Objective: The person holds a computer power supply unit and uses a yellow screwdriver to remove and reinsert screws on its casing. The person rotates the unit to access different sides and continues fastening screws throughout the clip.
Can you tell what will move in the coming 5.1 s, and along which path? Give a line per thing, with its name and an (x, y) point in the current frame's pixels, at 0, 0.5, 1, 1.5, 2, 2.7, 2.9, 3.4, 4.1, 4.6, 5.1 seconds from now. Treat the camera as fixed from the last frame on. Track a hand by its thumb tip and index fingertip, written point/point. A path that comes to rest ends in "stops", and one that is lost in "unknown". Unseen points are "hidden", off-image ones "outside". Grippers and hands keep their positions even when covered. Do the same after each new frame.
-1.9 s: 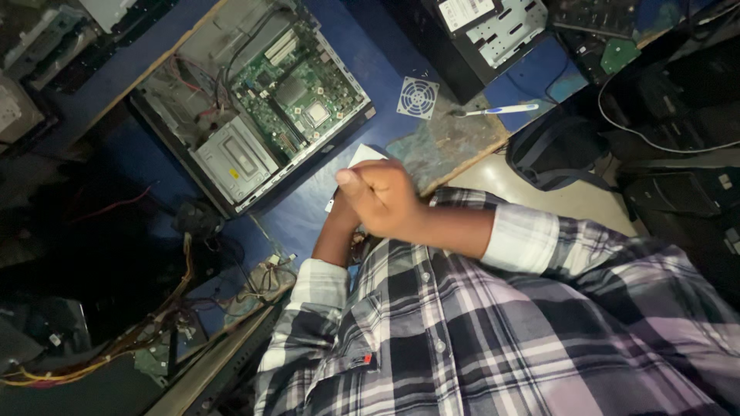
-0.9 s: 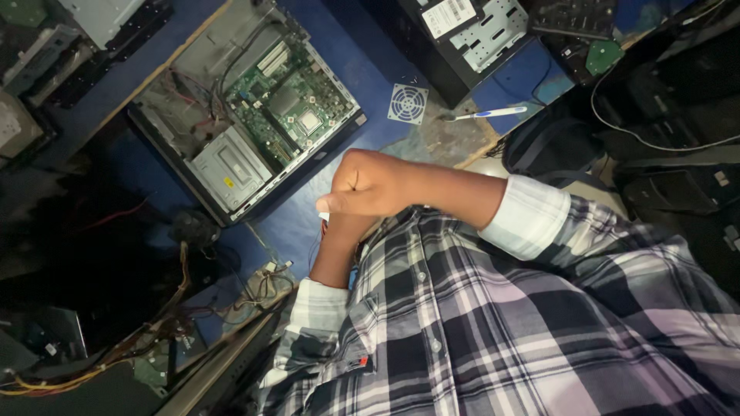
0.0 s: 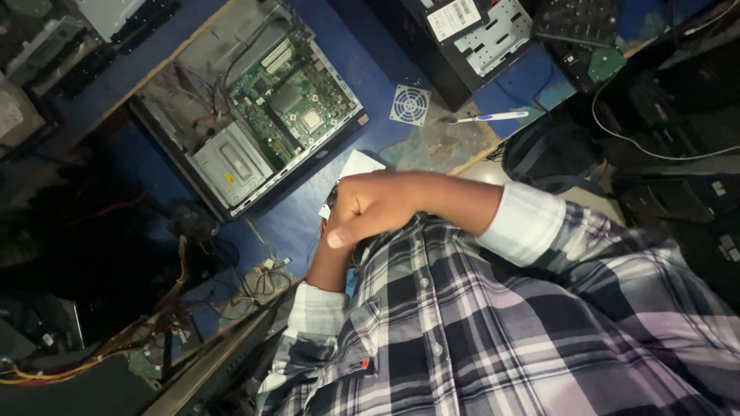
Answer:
yellow screwdriver: hidden hidden hidden (418, 203) (414, 133) (393, 94) (389, 101) (388, 108) stops
silver power supply unit: (353, 173) (351, 178) (349, 183) (346, 190) (336, 204) (362, 178) (364, 179) (357, 184) (349, 193) (336, 205) (336, 205)
square metal fan grille: (409, 105) (409, 105) (409, 105) (409, 105) (409, 105) (409, 105) (409, 105) (404, 106) (406, 123) (330, 216) (320, 240)
left hand: (385, 203)/(383, 186) (385, 210)/(387, 193) (390, 207)/(389, 184) (407, 191)/(412, 176) (393, 168)/(383, 144) (375, 205)/(328, 188) (374, 204)/(330, 188) (371, 208)/(328, 190) (365, 212)/(325, 193) (343, 203)/(349, 188) (344, 213)/(341, 205)
right hand: (333, 243)/(375, 225) (337, 210)/(355, 225) (348, 204)/(369, 215) (460, 212)/(464, 203) (451, 172)/(459, 180) (405, 124)/(418, 115) (404, 134)/(414, 121) (422, 109)/(419, 76) (420, 90)/(425, 79) (374, 155)/(374, 157) (367, 148)/(368, 171)

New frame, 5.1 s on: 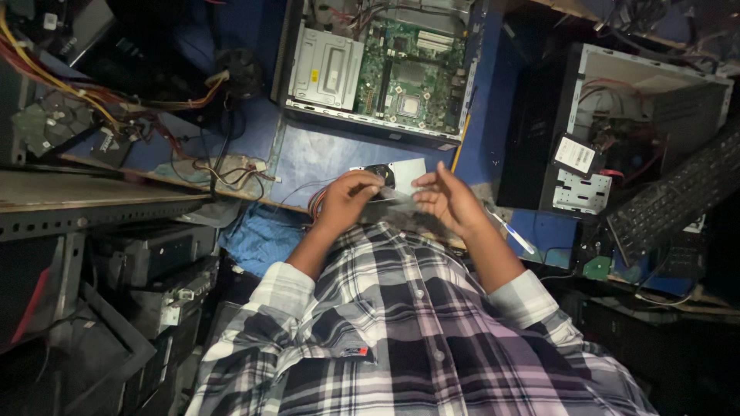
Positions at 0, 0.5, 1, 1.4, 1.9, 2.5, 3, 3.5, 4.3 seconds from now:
square metal fan grille: (395, 195) (398, 188) (383, 186) stops
left hand: (375, 191)/(379, 184) (368, 187)/(373, 170) (361, 193)/(362, 176) (364, 193)/(359, 174) (365, 194)/(359, 176) (366, 194)/(358, 177) (366, 182)/(361, 169) (363, 191)/(359, 181) (363, 193)/(357, 184)
right hand: (440, 167)/(421, 182) (415, 194)/(411, 189) (396, 193)/(399, 189) (393, 188)/(401, 182) (392, 188)/(401, 182) (392, 188)/(401, 182) (393, 189)/(399, 185) (399, 182)/(397, 175) (400, 187)/(395, 177)

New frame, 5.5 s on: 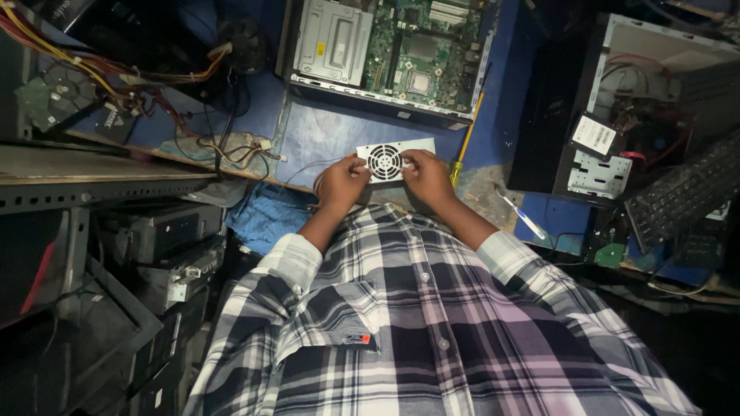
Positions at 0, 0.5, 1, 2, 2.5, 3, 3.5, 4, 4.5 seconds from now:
left hand: (370, 173)/(364, 162) (368, 173)/(363, 164) (369, 173)/(369, 163) (369, 166)/(375, 156) (370, 166)/(364, 153) (369, 164)/(368, 148) stops
right hand: (404, 169)/(404, 155) (404, 171)/(405, 157) (401, 169)/(408, 152) (410, 165)/(413, 160) (412, 160)/(412, 148) (406, 162)/(405, 152) (405, 158)/(407, 147) (414, 156)/(415, 152) (507, 138)/(507, 138)

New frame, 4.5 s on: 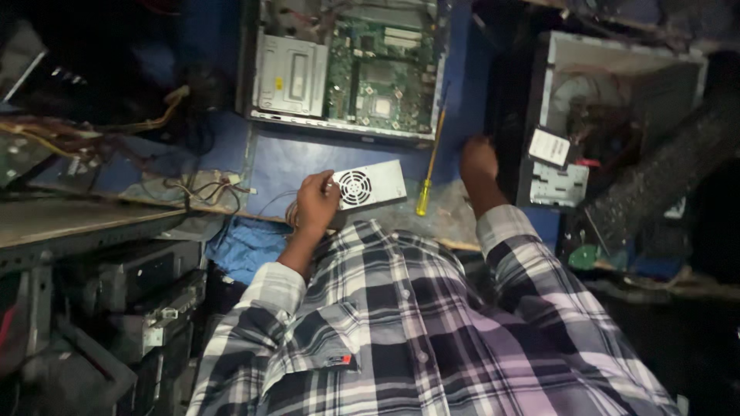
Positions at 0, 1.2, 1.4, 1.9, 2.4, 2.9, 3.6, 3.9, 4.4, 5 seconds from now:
yellow screwdriver: (434, 151) (434, 151) (437, 155) (448, 158) (418, 188) (423, 187) (423, 184) (405, 202) (424, 192) (432, 190)
square metal fan grille: (354, 188) (374, 192) stops
small metal screw: hidden (367, 190) (356, 195) (345, 191) (349, 142) (356, 117) (348, 122) (328, 136) (341, 134) (347, 137)
left hand: (334, 186)/(331, 172) (366, 194)/(369, 186) (355, 198)/(357, 190) (344, 196)/(345, 188) (339, 147)/(341, 136) (349, 122)/(347, 107) (343, 126)/(344, 113) (324, 139)/(323, 127) (336, 138)/(333, 126) (351, 149)/(357, 140)
right hand: (471, 151)/(472, 151) (394, 193)/(398, 182) (422, 191)/(441, 175) (440, 187)/(437, 197) (442, 224)/(448, 235) (456, 221)/(460, 224) (455, 217)/(455, 219) (439, 233)/(438, 248) (460, 223)/(464, 219) (473, 222)/(475, 218)

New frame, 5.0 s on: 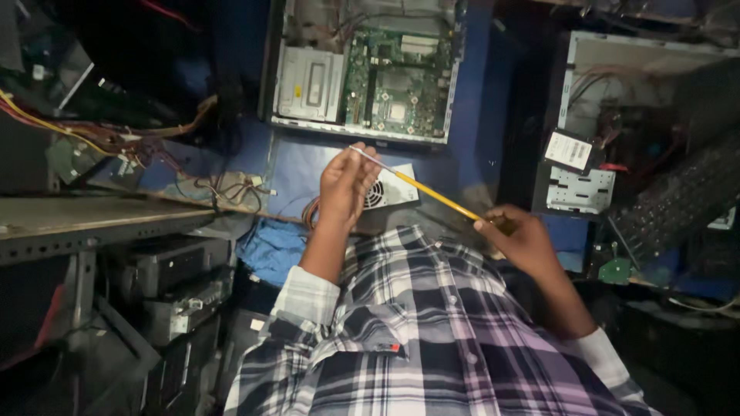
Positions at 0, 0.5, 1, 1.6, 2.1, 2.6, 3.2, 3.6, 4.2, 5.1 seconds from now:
yellow screwdriver: (439, 198) (454, 191) (453, 192) (419, 173) (418, 172) (418, 171) (418, 175) (405, 173) (421, 171) (415, 158)
small metal screw: (351, 147) (349, 146) (375, 161) hidden hidden hidden hidden hidden hidden hidden
left hand: (355, 158)/(362, 149) (362, 156)/(370, 150) (385, 173)/(389, 181) (401, 185)/(408, 174) (397, 186)/(403, 177) (398, 185)/(403, 178) (397, 186)/(404, 177) (397, 186)/(398, 175) (407, 185)/(411, 174) (403, 176)/(406, 168)
right hand: (480, 229)/(483, 226) (516, 230)/(531, 215) (483, 219)/(495, 194) (420, 187)/(423, 159) (410, 186)/(415, 159) (410, 185)/(416, 159) (408, 192)/(418, 162) (390, 186)/(417, 168) (395, 170)/(432, 156) (388, 155)/(427, 150)

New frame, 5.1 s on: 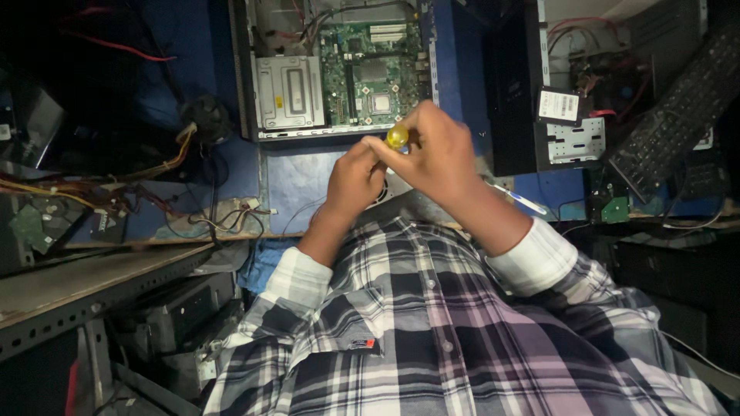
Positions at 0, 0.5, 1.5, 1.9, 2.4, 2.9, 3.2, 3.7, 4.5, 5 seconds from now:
yellow screwdriver: (394, 141) (396, 140) (399, 147) (400, 166) (406, 143) (396, 142) (396, 144) (399, 143) (391, 152) (390, 146)
left hand: (386, 160)/(387, 152) (386, 189)/(373, 152) (380, 209)/(368, 170) (380, 209)/(368, 169) (380, 210)/(367, 170) (391, 161)/(389, 149) (395, 158)/(393, 152) (393, 159)/(393, 150) (401, 162)/(402, 153) (397, 157)/(398, 133)
right hand: (367, 144)/(405, 131) (388, 151)/(395, 119) (394, 151)/(382, 141) (404, 183)/(394, 157) (389, 123)/(422, 140) (366, 141)/(377, 120) (393, 156)/(387, 124) (374, 151)/(394, 130) (396, 170)/(387, 135) (382, 156)/(389, 129)

